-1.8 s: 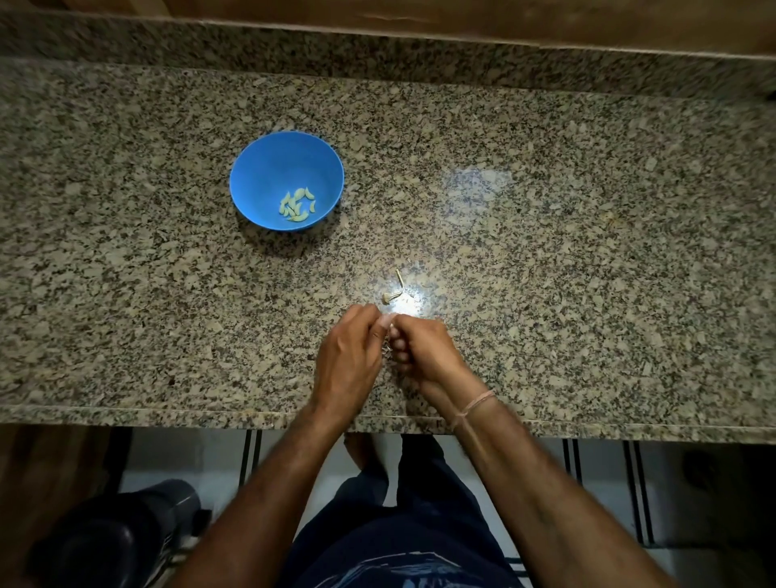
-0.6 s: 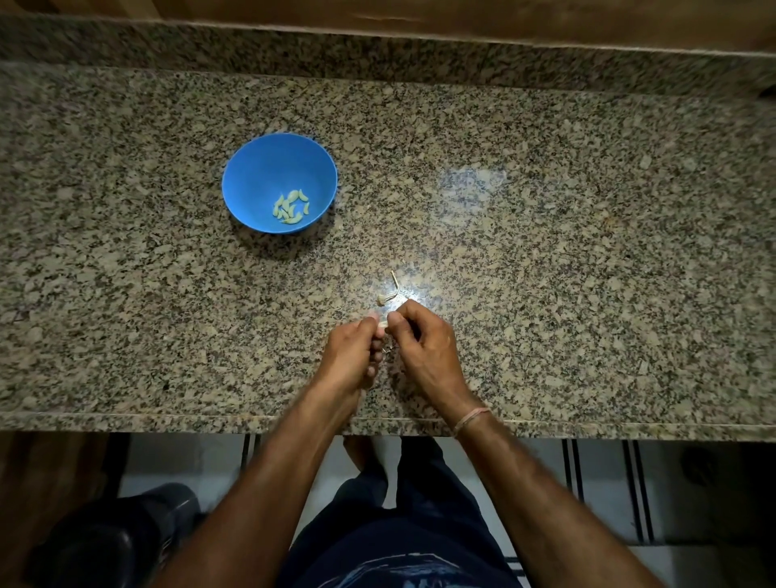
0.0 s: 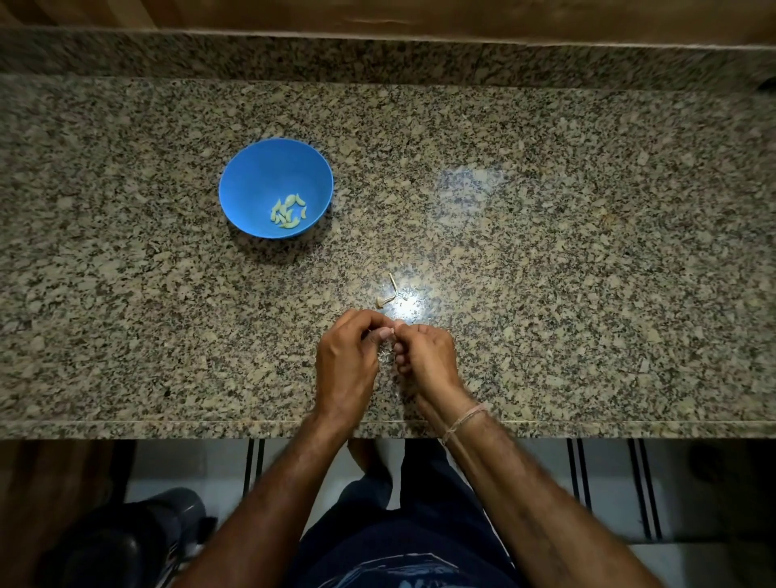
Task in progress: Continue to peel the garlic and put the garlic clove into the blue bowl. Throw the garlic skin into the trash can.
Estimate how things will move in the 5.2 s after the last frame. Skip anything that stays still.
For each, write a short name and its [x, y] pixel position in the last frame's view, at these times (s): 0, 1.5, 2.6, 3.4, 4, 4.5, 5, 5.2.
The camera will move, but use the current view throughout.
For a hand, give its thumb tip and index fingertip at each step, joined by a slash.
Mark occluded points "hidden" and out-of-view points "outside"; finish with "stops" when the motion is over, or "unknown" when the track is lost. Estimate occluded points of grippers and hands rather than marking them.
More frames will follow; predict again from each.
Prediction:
garlic clove: [392, 330] [384, 329] [334, 320] stops
bunch of garlic skins and stems: [388, 295] [388, 295] [395, 316] [366, 345] [319, 367] [343, 381] [352, 412] [355, 410]
left hand: [383, 327]/[386, 322] [378, 327]/[384, 323] [346, 345]/[333, 327] [343, 322]/[360, 327] [318, 352]/[330, 343] [334, 365]/[346, 353] [341, 398]/[350, 387] [345, 395]/[353, 384]
right hand: [398, 327]/[391, 340] [398, 312]/[399, 336] [387, 338]/[380, 278] [404, 325]/[394, 297] [387, 302]/[403, 253] [458, 381]/[420, 339] [475, 418]/[424, 396] [470, 419]/[424, 396]

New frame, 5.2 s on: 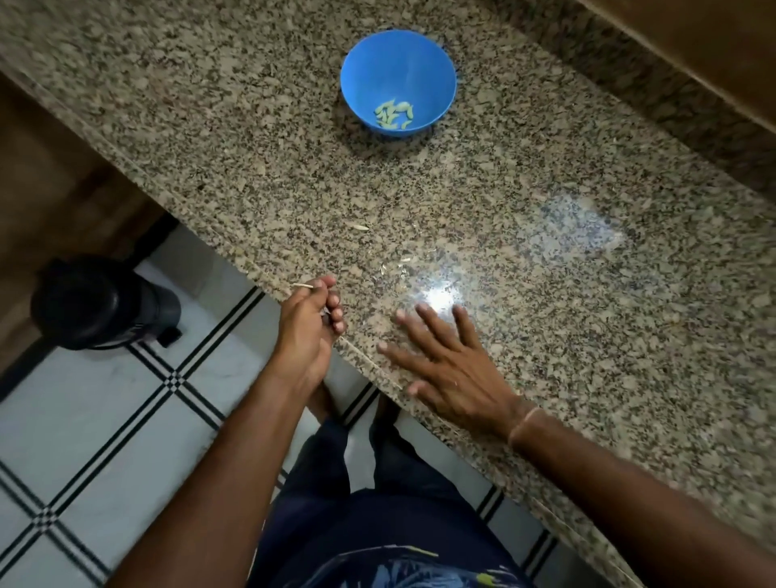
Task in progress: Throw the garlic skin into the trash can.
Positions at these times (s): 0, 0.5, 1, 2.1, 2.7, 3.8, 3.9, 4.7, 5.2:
bunch of garlic skins and stems: [321, 303] [318, 292] [311, 285] [329, 291] [340, 293] [371, 269] [372, 265] [357, 272] [322, 288]
left hand: [324, 287]/[336, 283] [318, 275]/[328, 271] [312, 270]/[322, 264] [333, 275]/[345, 271] [342, 274]/[356, 272] [360, 247]/[380, 255] [363, 243]/[385, 254] [350, 242]/[368, 252] [320, 251]/[322, 269]
right hand: [406, 385]/[385, 340] [385, 298]/[392, 285] [391, 277]/[401, 228] [393, 250]/[385, 202] [395, 286]/[426, 235] [379, 270]/[379, 273] [385, 267]/[380, 271] [406, 269]/[404, 240] [392, 270]/[425, 227]

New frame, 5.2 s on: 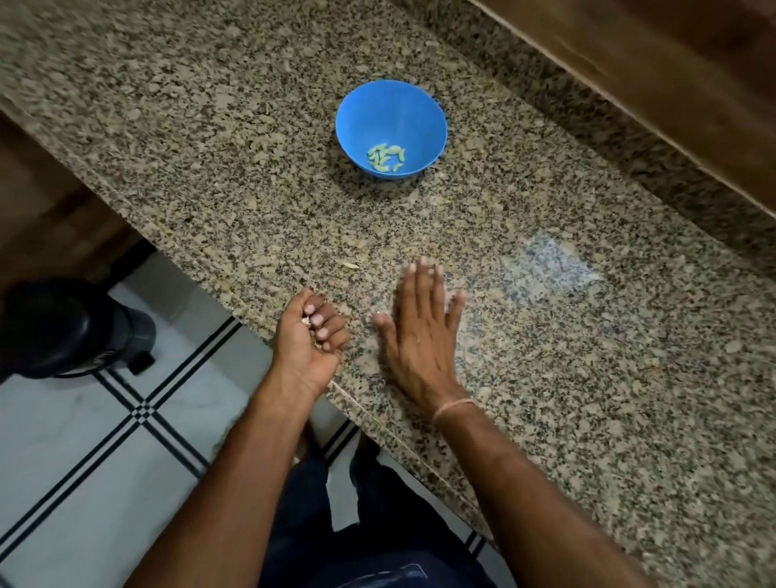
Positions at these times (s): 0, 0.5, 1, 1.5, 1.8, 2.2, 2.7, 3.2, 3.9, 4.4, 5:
bunch of garlic skins and stems: [310, 327] [302, 333] [296, 342] [292, 343] [294, 339] [266, 337] outside outside [23, 341] hidden hidden
left hand: [310, 289]/[311, 310] [302, 294]/[303, 316] [299, 302]/[298, 329] [295, 306]/[293, 329] [299, 302]/[297, 325] [270, 295]/[264, 321] outside outside [4, 332]/[23, 330] [33, 329]/[67, 334] outside/[22, 304]
right hand: [382, 311]/[415, 268] [360, 358]/[364, 307] [385, 351]/[413, 305] [366, 302]/[369, 289] [368, 300]/[372, 293] [343, 303]/[330, 314] [10, 328]/outside outside [37, 322]/[30, 323] [16, 300]/[19, 302] [15, 305]/[25, 302]

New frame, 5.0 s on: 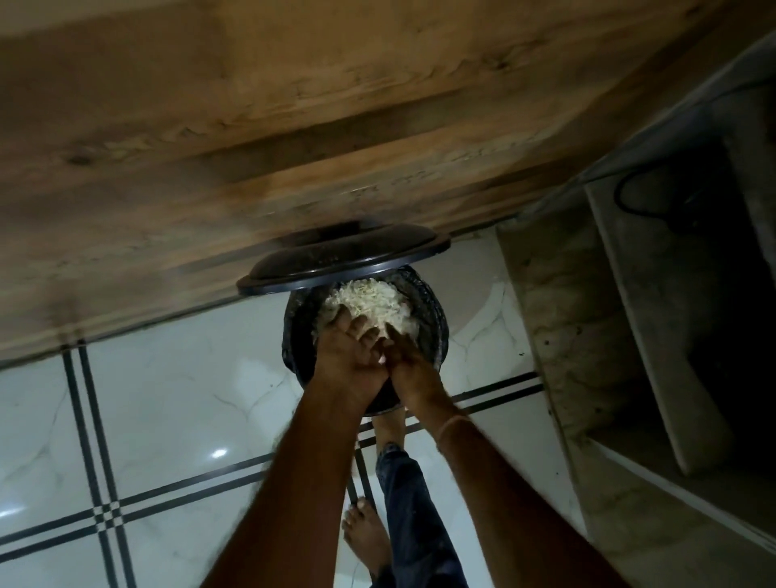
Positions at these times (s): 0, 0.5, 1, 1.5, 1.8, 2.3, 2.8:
left hand: [349, 309]/[373, 311] [438, 430]/[405, 396] unknown
right hand: [386, 328]/[382, 314] [531, 458]/[471, 431] unknown

